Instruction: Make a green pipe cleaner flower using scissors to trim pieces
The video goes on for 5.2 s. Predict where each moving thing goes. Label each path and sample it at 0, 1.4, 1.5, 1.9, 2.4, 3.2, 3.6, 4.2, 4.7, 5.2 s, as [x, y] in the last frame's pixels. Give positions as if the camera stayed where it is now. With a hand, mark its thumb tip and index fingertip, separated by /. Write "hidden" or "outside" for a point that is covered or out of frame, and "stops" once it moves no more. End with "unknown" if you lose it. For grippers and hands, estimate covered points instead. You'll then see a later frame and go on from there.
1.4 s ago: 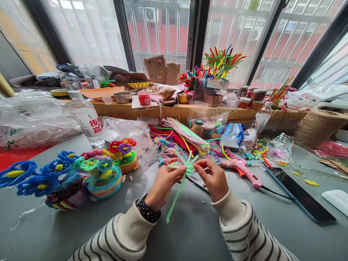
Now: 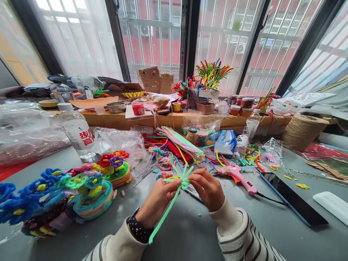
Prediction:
green pipe cleaner flower: [184, 181] [182, 179] [181, 179] [183, 183] [185, 180] [185, 181] [186, 182] [187, 185] [190, 177] [182, 179]
left hand: [182, 180]/[179, 179] [182, 180]/[172, 177] [180, 177]/[169, 175] [183, 180]/[172, 177] [183, 184]/[178, 182] [184, 179]/[170, 176] [184, 179]/[174, 179] [184, 181]/[175, 177] [177, 176]/[177, 175] [182, 178]/[181, 178]
right hand: [192, 181]/[187, 180] [188, 181]/[190, 182] [190, 182]/[189, 177] [190, 182]/[185, 182] [187, 184]/[189, 186] [191, 178]/[189, 181] [190, 180]/[188, 182] [191, 181]/[189, 187] [196, 174]/[196, 174] [187, 180]/[186, 181]

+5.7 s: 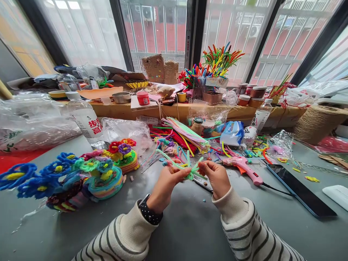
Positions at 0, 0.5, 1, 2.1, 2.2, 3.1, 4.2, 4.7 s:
green pipe cleaner flower: [190, 172] [193, 172] [193, 176] [186, 166] stops
left hand: [190, 167]/[183, 162] [194, 171]/[183, 167] [197, 176]/[191, 174] [184, 165]/[181, 162] [184, 165]/[180, 162] [185, 165]/[180, 161] [188, 166]/[182, 165] [186, 164]/[176, 154]
right hand: [198, 163]/[198, 169] [199, 162]/[198, 170] [196, 164]/[197, 168] [197, 165]/[197, 163] [196, 169]/[195, 165] [196, 170]/[195, 165] [196, 171]/[187, 167] [197, 171]/[190, 165]

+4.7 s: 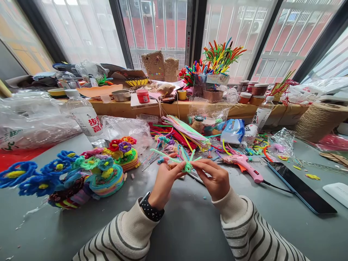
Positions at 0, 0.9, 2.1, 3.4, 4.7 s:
green pipe cleaner flower: [188, 165] [189, 167] [189, 168] [193, 174] [190, 167]
left hand: [186, 162]/[176, 152] [188, 164]/[179, 153] [189, 164]/[190, 170] [194, 172]/[190, 172] [189, 165]/[182, 156]
right hand: [197, 169]/[190, 163] [196, 170]/[189, 167] [193, 166]/[194, 173] [196, 162]/[197, 170] [194, 163]/[196, 169]

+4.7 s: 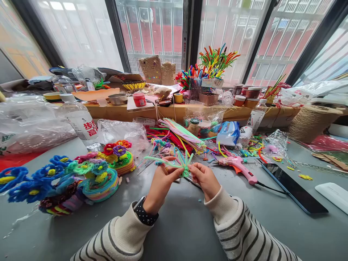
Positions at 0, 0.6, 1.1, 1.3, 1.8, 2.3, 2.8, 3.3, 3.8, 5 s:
left hand: [184, 168]/[177, 159] [183, 168]/[178, 162] [184, 168]/[184, 173] [185, 168]/[180, 172] [183, 174]/[182, 174] [183, 167]/[174, 164] [184, 167]/[175, 163] [183, 168]/[177, 168] [183, 167]/[179, 169] [188, 173]/[183, 166]
right hand: [189, 166]/[191, 172] [192, 165]/[191, 172] [191, 173]/[185, 172] [190, 172]/[186, 173] [185, 173]/[190, 177] [189, 170]/[190, 173] stops

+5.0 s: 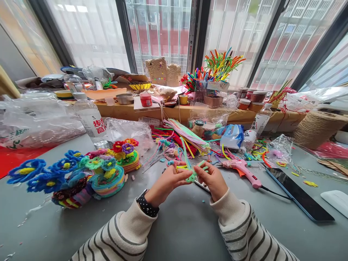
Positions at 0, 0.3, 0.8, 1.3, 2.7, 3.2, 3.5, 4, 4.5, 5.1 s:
green pipe cleaner flower: [192, 174] [189, 172] [191, 197] [190, 178] [188, 173] [187, 172] [188, 172] [187, 173] [189, 171] [190, 171]
left hand: [193, 173]/[188, 166] [192, 173]/[184, 164] [196, 197]/[193, 182] [193, 179]/[190, 169] [190, 169]/[181, 164] [187, 168]/[181, 163] [188, 168]/[181, 162] [187, 167]/[181, 162] [188, 170]/[182, 161] [187, 171]/[186, 165]
right hand: [194, 168]/[198, 173] [193, 169]/[195, 175] [192, 181]/[194, 189] [204, 165]/[199, 170] [192, 169]/[195, 170] [195, 172]/[189, 166] [196, 171]/[191, 168] [195, 174]/[187, 173] [194, 166]/[195, 169] [194, 168]/[196, 172]

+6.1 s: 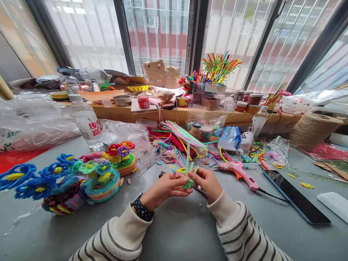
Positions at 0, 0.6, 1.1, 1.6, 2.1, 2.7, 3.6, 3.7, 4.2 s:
left hand: [189, 179]/[190, 182] [186, 177]/[186, 177] [184, 174]/[183, 174] [187, 179]/[184, 179] [185, 174]/[183, 174] [187, 176]/[185, 176] [186, 174]/[184, 177] [187, 175]/[185, 176] [187, 173]/[184, 172]

